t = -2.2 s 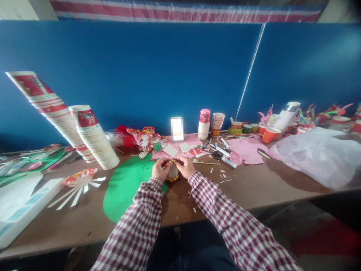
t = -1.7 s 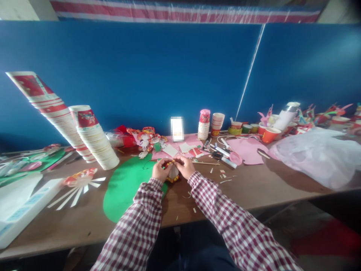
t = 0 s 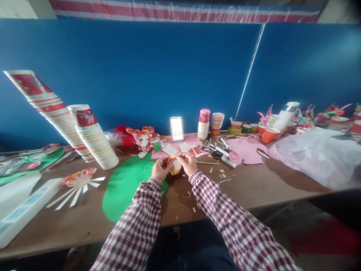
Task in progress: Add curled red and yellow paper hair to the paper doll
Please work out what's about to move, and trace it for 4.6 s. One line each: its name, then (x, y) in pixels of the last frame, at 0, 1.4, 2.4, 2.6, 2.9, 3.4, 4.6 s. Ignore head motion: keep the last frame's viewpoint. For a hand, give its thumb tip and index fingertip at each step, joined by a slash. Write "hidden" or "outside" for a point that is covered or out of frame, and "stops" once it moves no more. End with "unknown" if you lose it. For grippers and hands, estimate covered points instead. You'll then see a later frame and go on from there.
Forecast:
left hand: (173, 164)/(170, 159) (171, 162)/(170, 159) (173, 165)/(172, 160) (173, 165)/(172, 161) (173, 165)/(172, 161) (174, 164)/(172, 161) (167, 157)/(168, 157)

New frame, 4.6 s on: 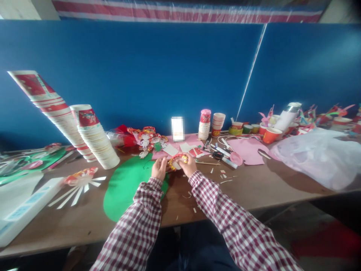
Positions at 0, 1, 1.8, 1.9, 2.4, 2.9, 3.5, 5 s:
paper doll head with curled red and yellow hair: (177, 162) (175, 158) (176, 158) (175, 158) (175, 158) (173, 158) (176, 157) (155, 139)
left hand: (167, 158)/(169, 157) (175, 164)/(168, 155) (174, 163)/(168, 154) (174, 163)/(168, 155) (174, 164)/(168, 154) (173, 163)/(168, 155) stops

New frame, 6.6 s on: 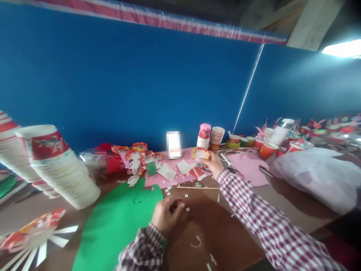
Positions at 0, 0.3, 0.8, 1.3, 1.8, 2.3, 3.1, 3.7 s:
paper doll head with curled red and yellow hair: (200, 154) (190, 159) (189, 165) stops
white adhesive backing sheet: (167, 172) (167, 172) (167, 172) (168, 170) (170, 199) (184, 193) (181, 219) (179, 215)
left hand: (183, 205)/(184, 201) (184, 205)/(184, 200) (184, 206)/(184, 200) (184, 206)/(184, 201) (169, 190)/(166, 188) (179, 196)/(177, 205) (179, 199)/(179, 208) (177, 198)/(176, 205)
right hand: (201, 158)/(202, 154) (190, 163)/(192, 157) (183, 164)/(182, 157) (175, 172)/(172, 166) (178, 205)/(179, 208) (192, 179)/(189, 181) (181, 195)/(182, 200) (182, 196)/(184, 200)

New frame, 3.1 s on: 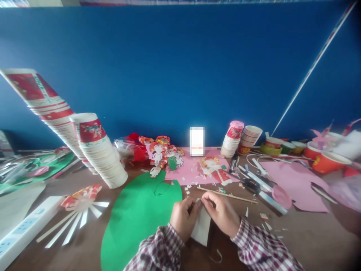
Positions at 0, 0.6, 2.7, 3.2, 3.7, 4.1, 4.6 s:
paper doll with red and yellow fringe and white body: (157, 162) (157, 162) hidden hidden hidden (202, 187) (211, 190)
right hand: (203, 198)/(203, 204) (205, 200)/(206, 205) (210, 197)/(205, 192) (210, 197)/(206, 192) (210, 197)/(206, 192) (216, 191)/(210, 183) (212, 196)/(212, 184)

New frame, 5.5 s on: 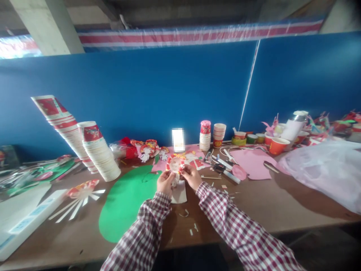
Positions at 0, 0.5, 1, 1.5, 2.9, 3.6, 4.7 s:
paper doll with red and yellow fringe and white body: (176, 166) (176, 167) (174, 166) (185, 160) (181, 163) (177, 166) (182, 169)
left hand: (176, 171)/(172, 171) (178, 174)/(175, 172) (177, 173)/(174, 170) (175, 172)/(174, 168) (178, 172)/(177, 170) (178, 173)/(176, 172) (180, 173)/(180, 176)

